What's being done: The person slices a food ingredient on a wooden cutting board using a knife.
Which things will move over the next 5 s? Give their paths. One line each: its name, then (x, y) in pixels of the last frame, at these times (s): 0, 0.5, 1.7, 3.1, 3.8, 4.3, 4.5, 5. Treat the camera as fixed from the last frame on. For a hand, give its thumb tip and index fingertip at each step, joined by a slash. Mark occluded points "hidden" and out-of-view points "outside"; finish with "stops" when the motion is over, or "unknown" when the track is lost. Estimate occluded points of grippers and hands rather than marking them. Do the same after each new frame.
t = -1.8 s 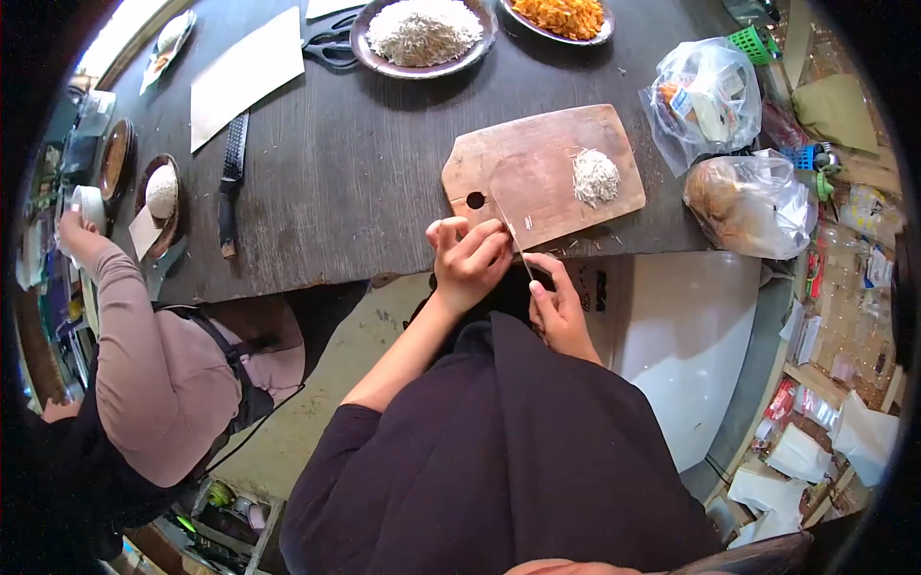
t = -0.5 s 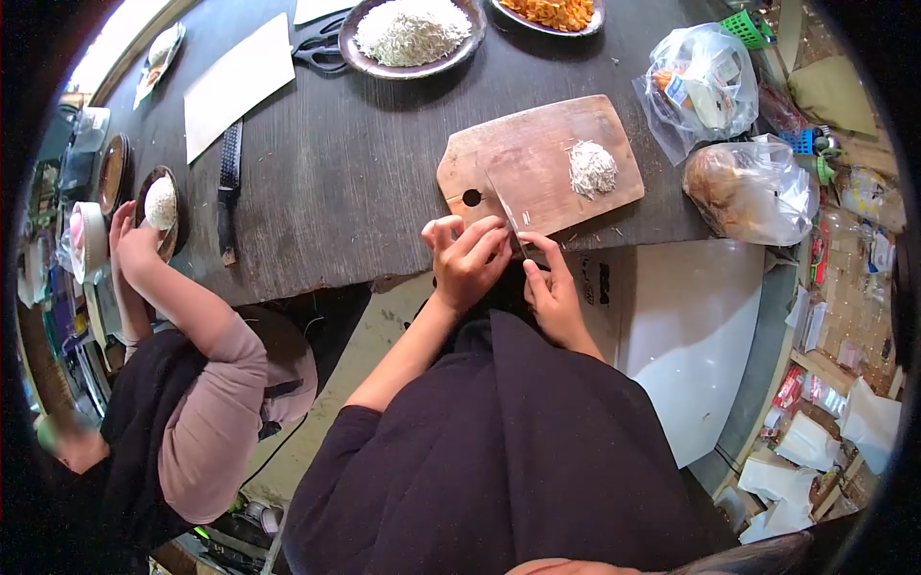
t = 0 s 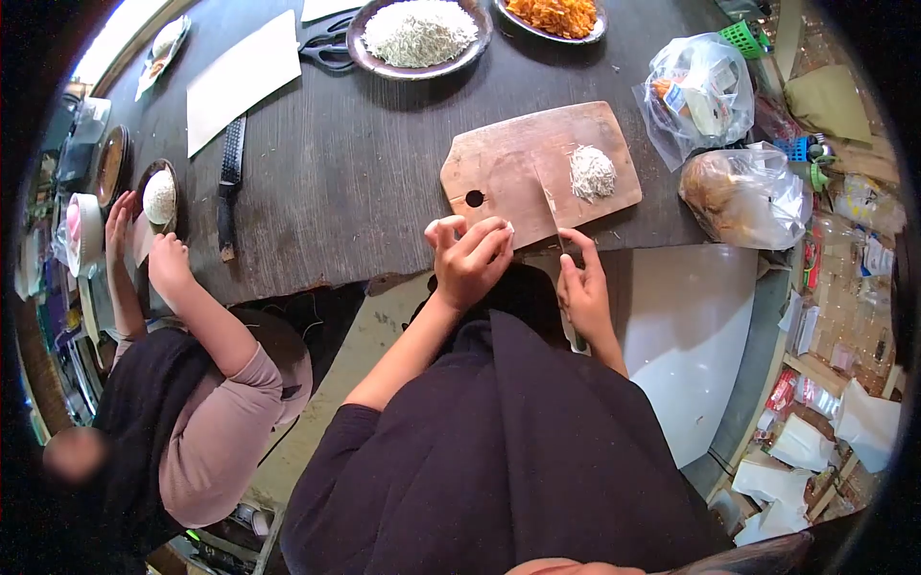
green-handled kitchen knife: (560, 241) (575, 226) (523, 260) (523, 262) (525, 263) (520, 260) (519, 258) (532, 261)
right hand: (559, 258)/(558, 230) (576, 246)/(577, 218) (534, 289)/(531, 261) (528, 288)/(526, 259) (531, 284)/(527, 256) (524, 282)/(522, 254) (526, 275)/(522, 246) (545, 280)/(545, 252)

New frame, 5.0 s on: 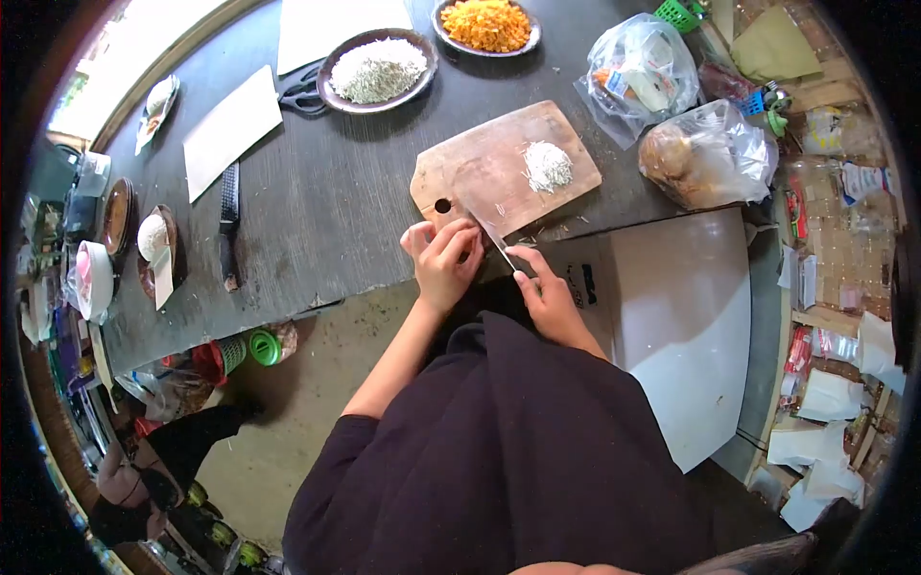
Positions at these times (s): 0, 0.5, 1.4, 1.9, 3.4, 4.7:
green-handled kitchen knife: (502, 253) (548, 232) (541, 262) (539, 273) (590, 333) (534, 236)
flat white strip of food: (473, 224) (476, 232) (465, 229) (467, 253) (471, 277) (467, 240)
left hand: (479, 236)/(475, 230) (480, 231)/(476, 233) (475, 234)/(472, 234) (476, 263)/(471, 259) (462, 399)/(461, 394) (455, 263)/(447, 246)
right hand: (518, 269)/(513, 242) (555, 240)/(550, 217) (524, 278)/(544, 225) (523, 303)/(516, 249) (601, 366)/(611, 350) (550, 261)/(535, 219)

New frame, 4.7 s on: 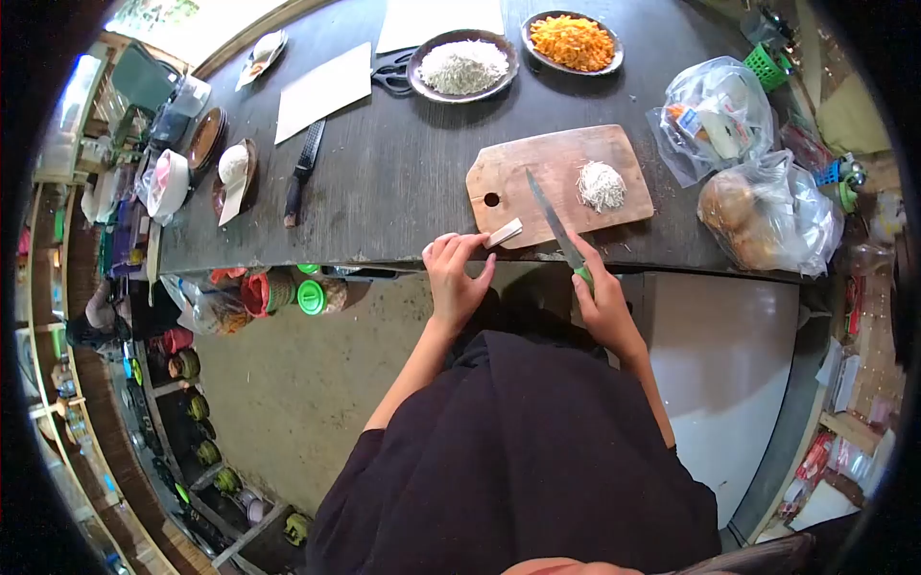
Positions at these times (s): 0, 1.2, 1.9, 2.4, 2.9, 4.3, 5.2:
green-handled kitchen knife: (567, 246) (551, 244) (546, 238) (541, 241) (539, 239) (544, 241) (535, 235)
left hand: (490, 254)/(485, 236) (506, 228)/(499, 215) (503, 229)/(497, 217) (487, 242)/(479, 226) (483, 239)/(479, 230) (506, 227)/(502, 222) (507, 230)/(510, 221)
right hand: (577, 274)/(572, 229) (565, 271)/(554, 228) (560, 263)/(549, 219) (553, 262)/(544, 215) (551, 261)/(543, 213) (557, 262)/(551, 214) (549, 268)/(539, 223)

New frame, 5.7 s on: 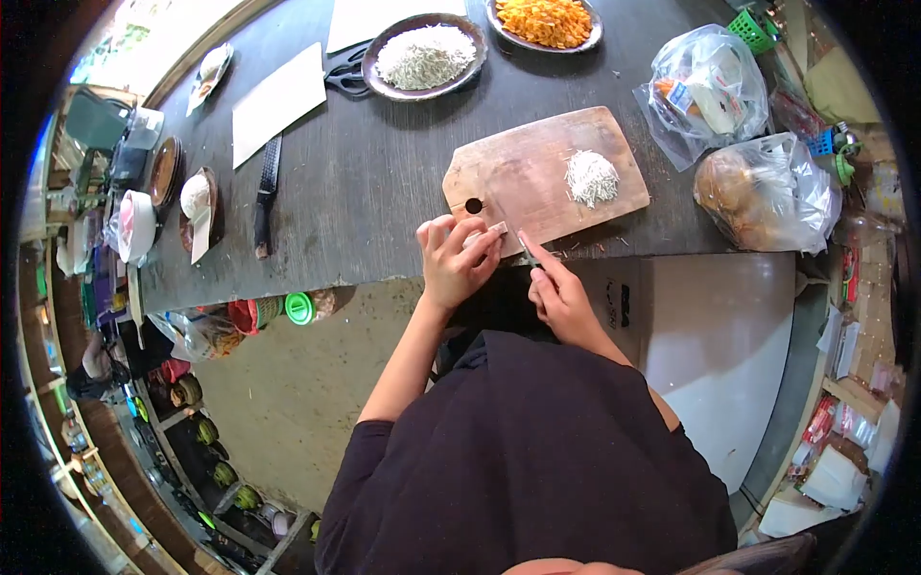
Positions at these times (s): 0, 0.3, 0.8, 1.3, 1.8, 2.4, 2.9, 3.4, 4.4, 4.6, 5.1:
green-handled kitchen knife: (522, 247) (508, 247) (509, 246) (513, 252) (509, 253) (518, 263) (529, 260) (523, 269) stops
right hand: (532, 276)/(521, 242) (523, 274)/(514, 238) (521, 277)/(514, 241) (524, 276)/(518, 244) (519, 274)/(516, 243) (529, 288)/(526, 260) (537, 283)/(536, 254) (532, 291)/(528, 261) stops

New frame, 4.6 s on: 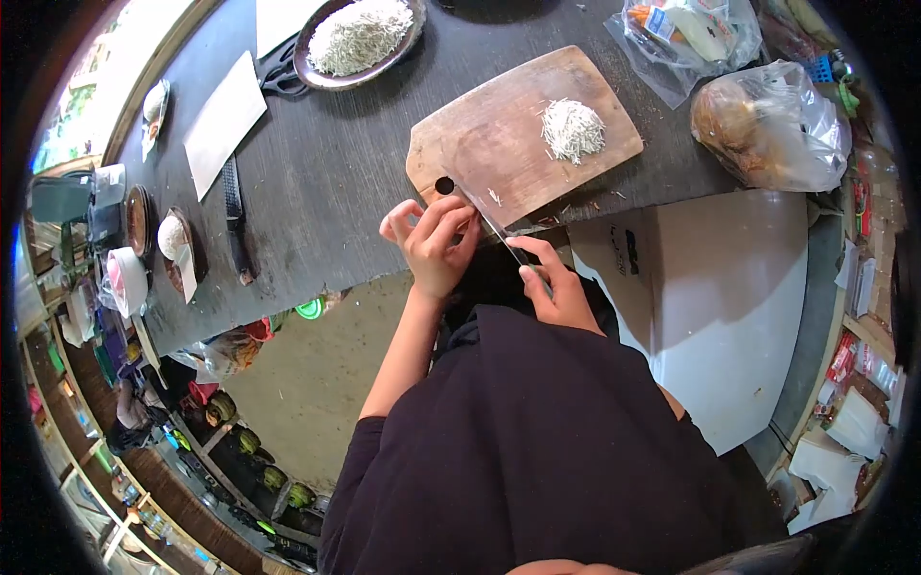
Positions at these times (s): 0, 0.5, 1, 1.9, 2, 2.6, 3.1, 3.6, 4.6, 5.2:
green-handled kitchen knife: (508, 247) (507, 243) (508, 249) (515, 245) (510, 244) (518, 247) (529, 249) (556, 213) (544, 222) (518, 235)
right hand: (522, 267)/(513, 236) (519, 264)/(508, 232) (525, 272)/(515, 239) (531, 264)/(520, 236) (528, 269)/(517, 241) (530, 276)/(526, 247) (548, 279)/(540, 248) (574, 239)/(563, 207) (563, 248)/(553, 214) (534, 263)/(526, 232)

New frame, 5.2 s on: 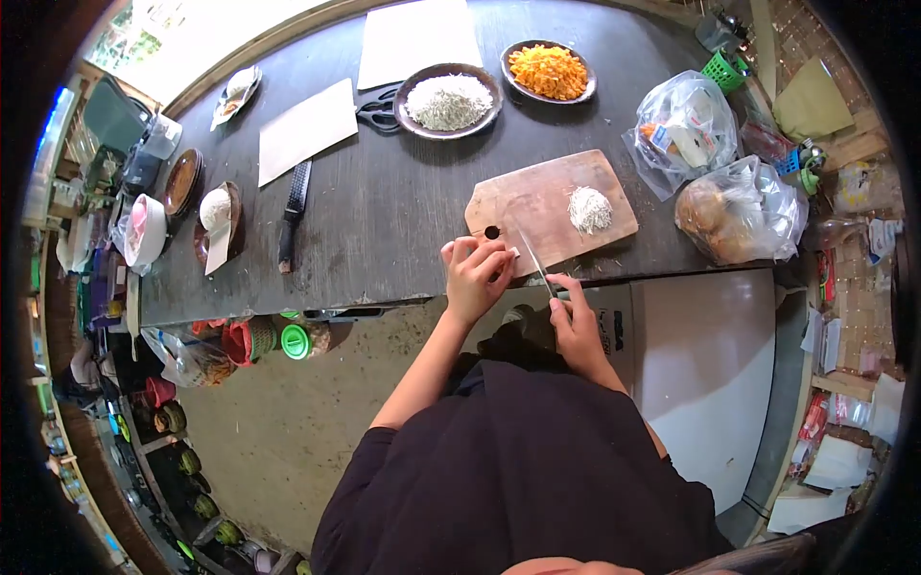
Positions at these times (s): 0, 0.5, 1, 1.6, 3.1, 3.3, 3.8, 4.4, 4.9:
green-handled kitchen knife: (544, 276) (581, 268) (558, 255) (559, 264) (549, 273) (546, 270) (534, 275) (526, 273) (525, 274)
right hand: (553, 299)/(550, 276) (587, 288)/(585, 262) (570, 274)/(564, 248) (567, 279)/(565, 253) (554, 292)/(547, 255) (551, 289)/(545, 255) (538, 292)/(531, 265) stops

